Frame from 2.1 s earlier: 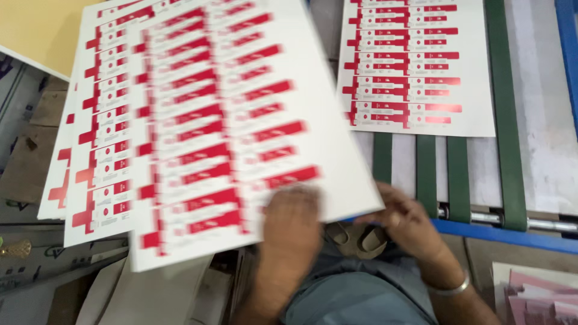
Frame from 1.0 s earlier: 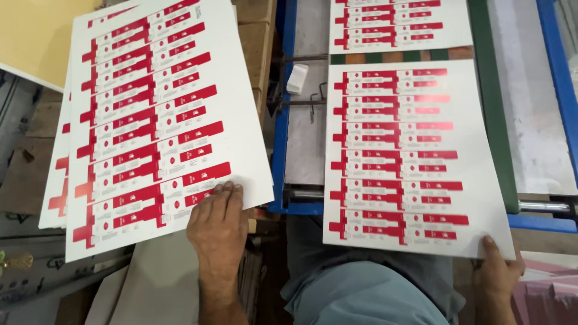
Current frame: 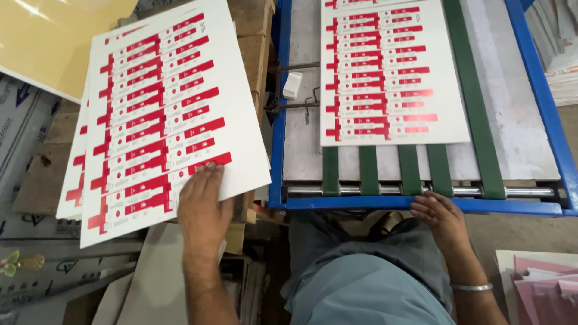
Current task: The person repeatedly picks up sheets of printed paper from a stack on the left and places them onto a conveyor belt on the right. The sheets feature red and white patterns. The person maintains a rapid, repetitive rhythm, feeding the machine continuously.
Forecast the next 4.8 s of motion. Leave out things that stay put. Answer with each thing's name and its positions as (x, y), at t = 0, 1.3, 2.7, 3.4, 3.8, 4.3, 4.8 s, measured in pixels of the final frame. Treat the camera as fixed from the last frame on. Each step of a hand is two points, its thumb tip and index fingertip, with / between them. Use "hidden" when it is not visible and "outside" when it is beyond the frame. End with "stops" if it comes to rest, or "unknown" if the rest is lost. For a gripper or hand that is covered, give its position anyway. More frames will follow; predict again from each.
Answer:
red and white printed sheet: (167, 122) (400, 130) (364, 4) (364, 4) (364, 4) (364, 4) hidden
red and white printed sheet: hidden (153, 122) (194, 118) (405, 98) (398, 131) (395, 94) outside
left hand: (227, 191)/(221, 166) (231, 191)/(223, 165) (290, 195)/(284, 171) (242, 190)/(235, 167) (239, 191)/(235, 169) (241, 198)/(237, 173) (231, 188)/(227, 165)
right hand: (434, 200)/(427, 193) (475, 199)/(488, 183) (357, 191)/(341, 173) (485, 163)/(497, 151) (474, 216)/(483, 207) (450, 169)/(454, 165) (389, 181)/(378, 171)

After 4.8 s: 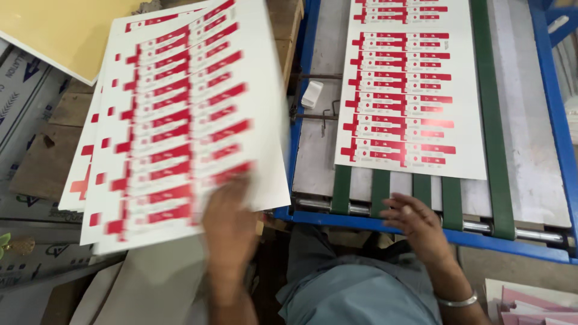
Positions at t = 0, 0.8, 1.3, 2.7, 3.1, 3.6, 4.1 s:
red and white printed sheet: (194, 126) (432, 123) (419, 172) (414, 43) stops
red and white printed sheet: (104, 153) (104, 153) (104, 153) (308, 147) (421, 140) (416, 176) (423, 145)
left hand: (248, 206)/(246, 182) (254, 209)/(254, 179) (255, 206)/(256, 186) (302, 230)/(287, 199) (252, 205)/(251, 182) (252, 204)/(252, 183) (261, 207)/(255, 186)
right hand: (406, 208)/(395, 195) (495, 197)/(506, 189) (492, 259)/(496, 251) (433, 197)/(432, 181) (492, 207)/(504, 196) (482, 258)/(488, 250) (474, 213)/(481, 207)

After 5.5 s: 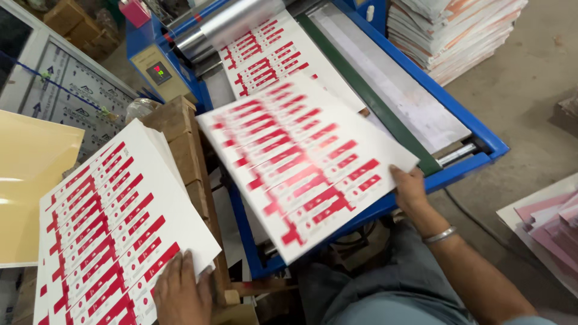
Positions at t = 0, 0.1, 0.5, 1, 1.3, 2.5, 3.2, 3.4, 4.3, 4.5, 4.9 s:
red and white printed sheet: (303, 158) (331, 153) (347, 187) (334, 159) (272, 75) (272, 75) (272, 75) (272, 75) (272, 75) hidden hidden
red and white printed sheet: (117, 239) (117, 239) (117, 239) (117, 239) (117, 239) (333, 142) (332, 161) (326, 149) (229, 90) stops
red and white printed sheet: hidden hidden hidden hidden hidden (127, 229) (127, 229) (127, 229) (189, 208) (230, 185) (326, 135)
left hand: (206, 271)/(186, 253) (199, 273)/(186, 251) (200, 285)/(191, 261) (200, 292)/(190, 269) (201, 297)/(188, 274) (224, 241)/(212, 217) (194, 277)/(185, 253) (198, 278)/(185, 255) (275, 253)/(258, 227) (249, 260)/(227, 239) (189, 257)/(180, 238)
right hand: (391, 166)/(389, 161) (404, 170)/(405, 164) (435, 226)/(434, 225) (401, 183)/(405, 180) (394, 190)/(391, 185) (398, 165)/(400, 160) (413, 199)/(415, 189) (398, 176)/(408, 170) (309, 227)/(296, 211) (335, 190)/(331, 171) (401, 158)/(407, 144)

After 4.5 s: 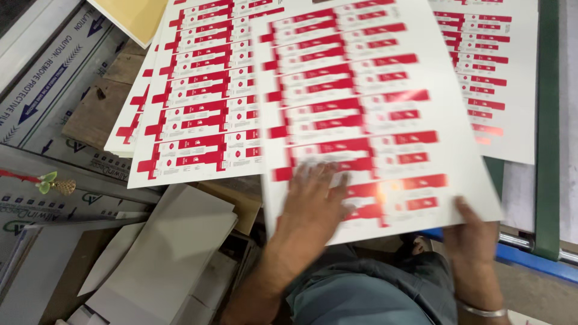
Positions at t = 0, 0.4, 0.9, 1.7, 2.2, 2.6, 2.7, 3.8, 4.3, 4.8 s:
red and white printed sheet: (366, 122) (474, 137) (453, 183) (454, 123) (476, 78) outside outside outside outside hidden
red and white printed sheet: (208, 95) (208, 95) (208, 95) (270, 72) (265, 77) (257, 81) (259, 77) (534, 111) (548, 48) (548, 48)
red and white printed sheet: hidden hidden hidden hidden hidden hidden (308, 141) (308, 141) (254, 88) (329, 113)
left hand: (353, 208)/(346, 174) (292, 162)/(298, 140) (292, 170)/(298, 144) (259, 168)/(265, 143) (271, 175)/(275, 150) (254, 173)/(260, 146) (258, 166)/(265, 137) (286, 179)/(292, 155) (277, 176)/(282, 154) (393, 225)/(394, 190)
right hand: (459, 200)/(465, 180) (533, 215)/(552, 208) (512, 277)/(522, 270) (482, 232)/(473, 224) (438, 158)/(458, 142) (441, 147)/(457, 133) (420, 166)/(420, 150) (513, 235)/(531, 230) (482, 197)/(475, 193) (409, 200)/(402, 183)

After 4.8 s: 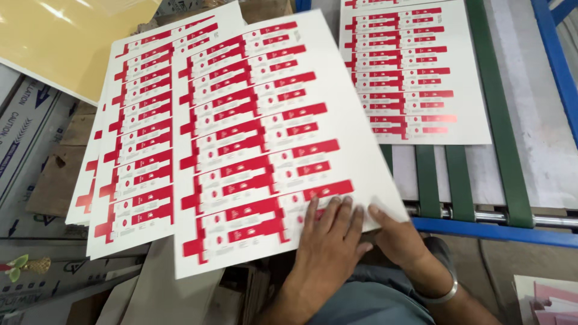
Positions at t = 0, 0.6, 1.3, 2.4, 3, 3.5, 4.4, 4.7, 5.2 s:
red and white printed sheet: (275, 144) (421, 127) (421, 140) (388, 24) (388, 24) (388, 24) (388, 24) hidden hidden
red and white printed sheet: (144, 144) (144, 144) (144, 144) (288, 139) (420, 131) (417, 153) (401, 87) stops
red and white printed sheet: hidden hidden hidden (183, 132) (183, 132) (183, 132) (178, 138) (228, 134) (384, 112)
left hand: (360, 243)/(353, 208) (256, 205)/(254, 177) (251, 215)/(249, 191) (331, 234)/(318, 198) (249, 204)/(249, 180) (252, 202)/(250, 183) (229, 212)/(232, 188) (293, 216)/(291, 189) (271, 200)/(254, 174)
right hand: (377, 208)/(369, 191) (498, 190)/(513, 189) (494, 213)/(503, 203) (398, 196)/(392, 189) (503, 207)/(514, 193) (503, 244)/(509, 236) (440, 206)/(430, 197) (378, 225)/(363, 203) (465, 178)/(479, 161)

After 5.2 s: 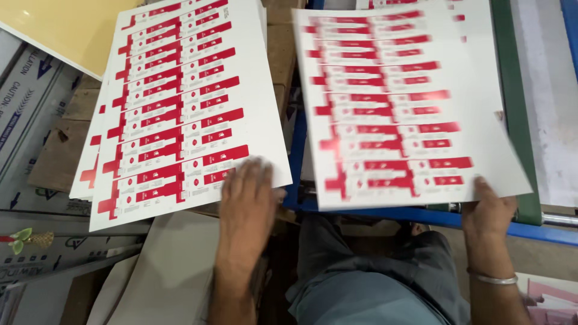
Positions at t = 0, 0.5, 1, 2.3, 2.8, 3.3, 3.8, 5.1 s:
red and white printed sheet: (402, 107) (436, 157) (435, 130) (465, 22) (465, 22) (465, 22) (465, 22) hidden
red and white printed sheet: (185, 113) (185, 113) (185, 113) (403, 119) (434, 161) (435, 137) (427, 102) (427, 102)
red and white printed sheet: hidden hidden hidden (196, 112) (196, 112) (196, 112) (178, 117) (431, 154)
left hand: (283, 191)/(268, 164) (267, 190)/(262, 169) (264, 193)/(264, 173) (267, 192)/(261, 164) (265, 187)/(262, 166) (265, 190)/(264, 172) (211, 181)/(208, 161) (266, 187)/(264, 162)
right hand: (479, 179)/(495, 162) (499, 241)/(517, 229) (492, 203)/(504, 195) (493, 190)/(502, 174) (511, 250)/(516, 240) (507, 215)/(515, 208) (439, 209)/(430, 200) (507, 237)/(512, 229)

